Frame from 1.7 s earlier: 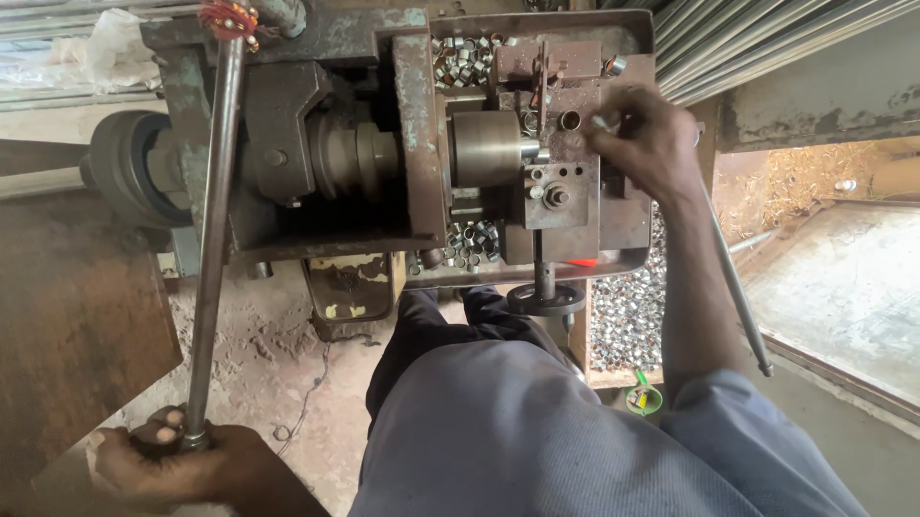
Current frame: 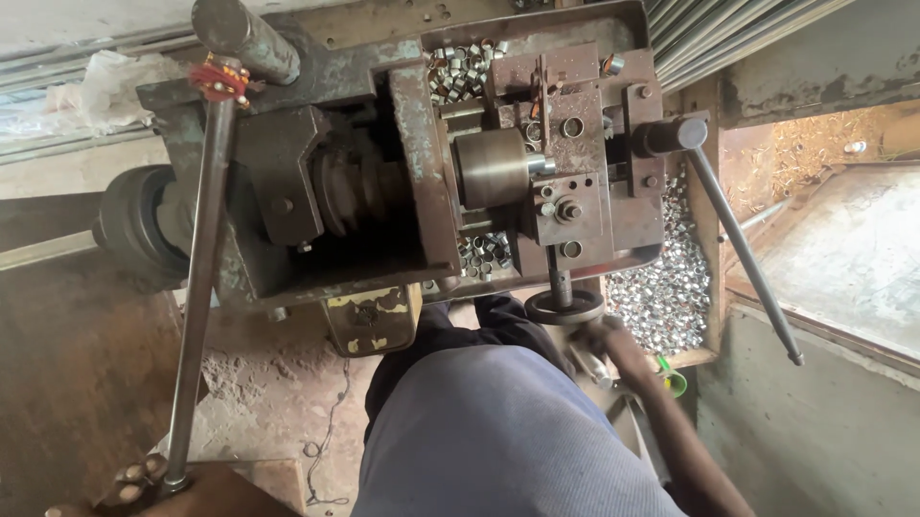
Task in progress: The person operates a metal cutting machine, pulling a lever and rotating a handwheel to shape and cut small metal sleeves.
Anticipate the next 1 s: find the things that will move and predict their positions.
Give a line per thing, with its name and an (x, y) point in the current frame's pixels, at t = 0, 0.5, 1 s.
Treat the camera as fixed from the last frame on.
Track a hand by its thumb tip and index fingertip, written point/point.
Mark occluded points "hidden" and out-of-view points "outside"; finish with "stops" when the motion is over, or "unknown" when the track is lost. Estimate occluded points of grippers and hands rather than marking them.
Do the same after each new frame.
right hand: (582, 328)/(570, 322) (560, 338)/(555, 340) (593, 328)/(597, 317)

